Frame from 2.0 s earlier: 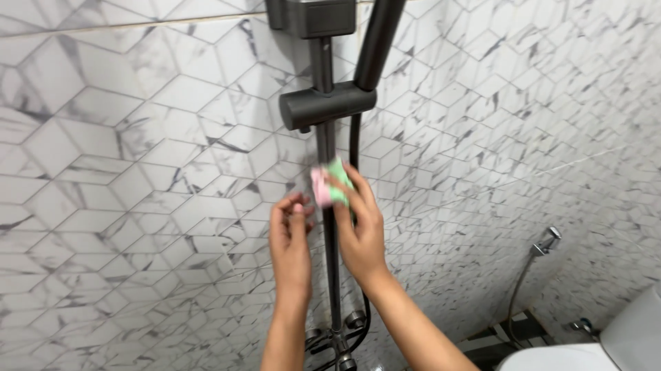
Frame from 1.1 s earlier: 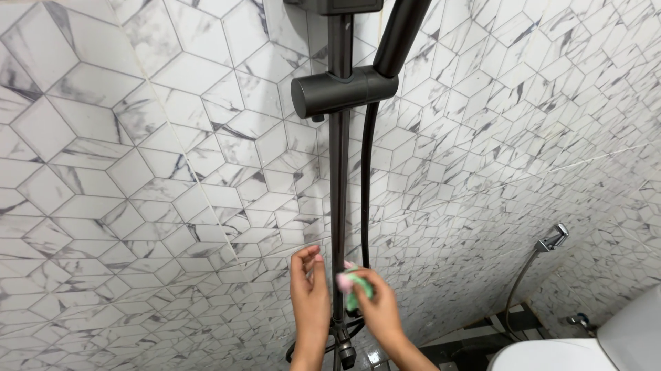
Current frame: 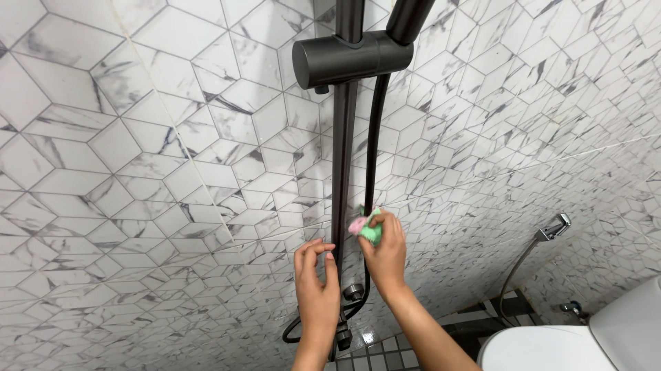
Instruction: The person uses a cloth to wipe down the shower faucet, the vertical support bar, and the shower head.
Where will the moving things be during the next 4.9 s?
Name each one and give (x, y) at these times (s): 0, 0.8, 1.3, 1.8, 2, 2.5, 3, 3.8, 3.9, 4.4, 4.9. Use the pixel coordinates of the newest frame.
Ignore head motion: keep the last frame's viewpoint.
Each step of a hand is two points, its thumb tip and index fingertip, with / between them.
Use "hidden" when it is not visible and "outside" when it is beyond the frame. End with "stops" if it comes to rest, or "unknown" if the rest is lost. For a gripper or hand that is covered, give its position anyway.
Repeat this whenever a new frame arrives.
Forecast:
pink and green cloth: (366, 228) (374, 180) (369, 237) (374, 259) (374, 269) (383, 283) (442, 301) (426, 104) (424, 107) (409, 141) (393, 241)
left hand: (328, 257)/(331, 249) (333, 259)/(336, 252) (338, 272)/(338, 263) (332, 284)/(334, 276) (332, 289)/(334, 282) (337, 297)/(339, 289) (374, 293)/(372, 282) (425, 223)/(400, 189) (423, 225)/(399, 192) (418, 234)/(396, 200) (389, 281)/(382, 256)
right hand: (361, 234)/(375, 224) (372, 192)/(375, 163) (366, 243)/(370, 223) (370, 263)/(375, 247) (370, 273)/(374, 258) (385, 282)/(384, 267) (470, 291)/(428, 265) (412, 103)/(450, 67) (412, 107)/(434, 78) (404, 146)/(403, 130) (392, 241)/(391, 229)

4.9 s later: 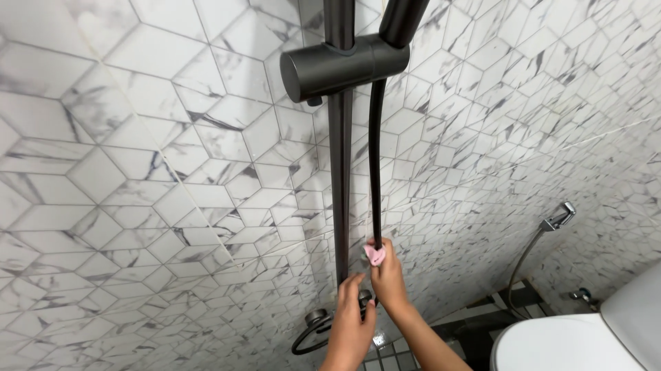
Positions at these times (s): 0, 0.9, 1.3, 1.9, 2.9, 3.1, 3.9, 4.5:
pink and green cloth: (375, 254) (375, 292) (396, 332) (344, 285) (339, 287) (342, 277) (406, 240) (390, 278)
left hand: (371, 302)/(362, 274) (346, 329)/(346, 310) (334, 333)/(328, 313) (312, 317)/(307, 305) (312, 316)/(310, 306) (307, 313)/(305, 304) (326, 289)/(345, 283) (356, 293)/(372, 276)
right hand: (374, 254)/(372, 241) (374, 291)/(373, 281) (393, 315)/(387, 318) (356, 276)/(342, 273) (347, 274)/(330, 276) (354, 274)/(332, 271) (446, 230)/(386, 209) (404, 283)/(393, 239)

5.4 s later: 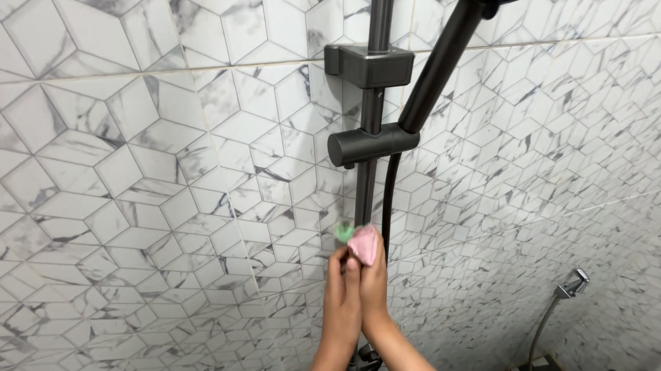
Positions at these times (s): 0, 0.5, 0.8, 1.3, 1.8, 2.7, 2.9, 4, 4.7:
pink and green cloth: (358, 241) (340, 300) (340, 321) (345, 327) (343, 330) (388, 195) (457, 168) (462, 110) (399, 166)
left hand: (350, 259)/(352, 245) (325, 291)/(330, 285) (331, 313)/(331, 309) (327, 318)/(339, 323) (318, 301)/(328, 298) (352, 188)/(352, 157) (345, 181)/(332, 143) (362, 152)/(355, 118) (350, 158)/(351, 129)
right hand: (353, 249)/(366, 226) (335, 303)/(342, 283) (334, 319)/(337, 306) (353, 345)/(350, 334) (349, 324)/(339, 323) (403, 199)/(378, 190) (443, 196)/(420, 176) (457, 134)/(475, 77) (409, 176)/(415, 129)

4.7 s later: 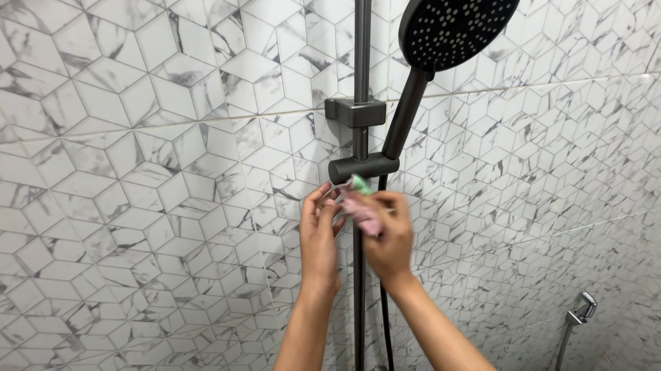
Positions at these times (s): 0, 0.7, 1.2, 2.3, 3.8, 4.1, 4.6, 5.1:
pink and green cloth: (357, 205) (387, 200) (431, 101) (526, 57) (494, 38) (468, 100) (523, 100) (463, 103)
left hand: (327, 202)/(329, 186) (334, 205)/(328, 185) (361, 190)/(348, 172) (445, 27)/(476, 31) (421, 33)/(441, 24) (427, 30)/(456, 29) (430, 27)/(457, 25) (428, 32)/(458, 31)
right hand: (366, 211)/(363, 184) (389, 213)/(393, 184) (460, 90)/(444, 86) (490, 73)/(538, 22) (482, 44)/(509, 4) (451, 105)/(479, 73) (500, 102)/(518, 80) (447, 117)/(466, 80)

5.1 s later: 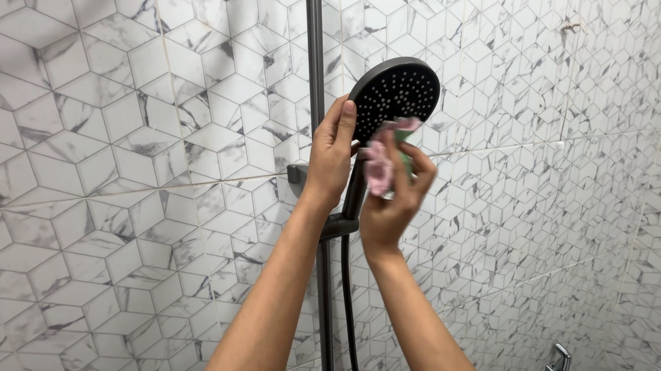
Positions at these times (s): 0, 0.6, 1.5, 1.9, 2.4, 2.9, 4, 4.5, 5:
pink and green cloth: (386, 158) (371, 178) (371, 157) (417, 130) (335, 230) (288, 325) (315, 249) (286, 224) (251, 187)
left hand: (348, 102)/(374, 102) (344, 99)/(371, 103) (341, 97)/(372, 102) (346, 101)/(368, 100) (317, 154)/(310, 117) (252, 337)/(258, 323) (252, 342)/(264, 330) (244, 350)/(255, 337) (250, 355)/(261, 341)
right hand: (376, 169)/(385, 139) (355, 183)/(367, 159) (364, 165)/(367, 137) (403, 138)/(422, 104) (327, 243)/(334, 213) (285, 334)/(284, 311) (297, 251)/(300, 229) (281, 234)/(283, 206) (278, 238)/(270, 211)

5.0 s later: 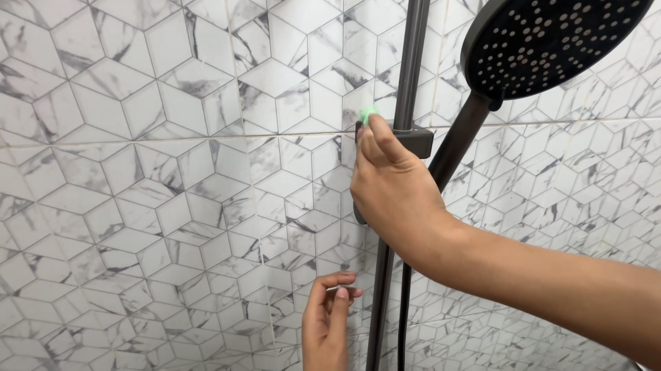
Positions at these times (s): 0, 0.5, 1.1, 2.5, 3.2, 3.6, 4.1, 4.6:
pink and green cloth: (367, 116) (378, 164) (461, 192) (380, 271) (386, 224) (382, 315) outside (340, 359)
left hand: (341, 291)/(351, 281) (329, 294)/(341, 285) (348, 296)/(360, 287) (353, 278)/(363, 268) (339, 303)/(351, 295) (348, 335)/(356, 329) outside outside
right hand: (390, 179)/(384, 148) (409, 169)/(386, 131) (475, 184)/(466, 157) (385, 281)/(391, 246) (409, 214)/(377, 208) (384, 321)/(378, 301) outside (357, 365)/(338, 355)

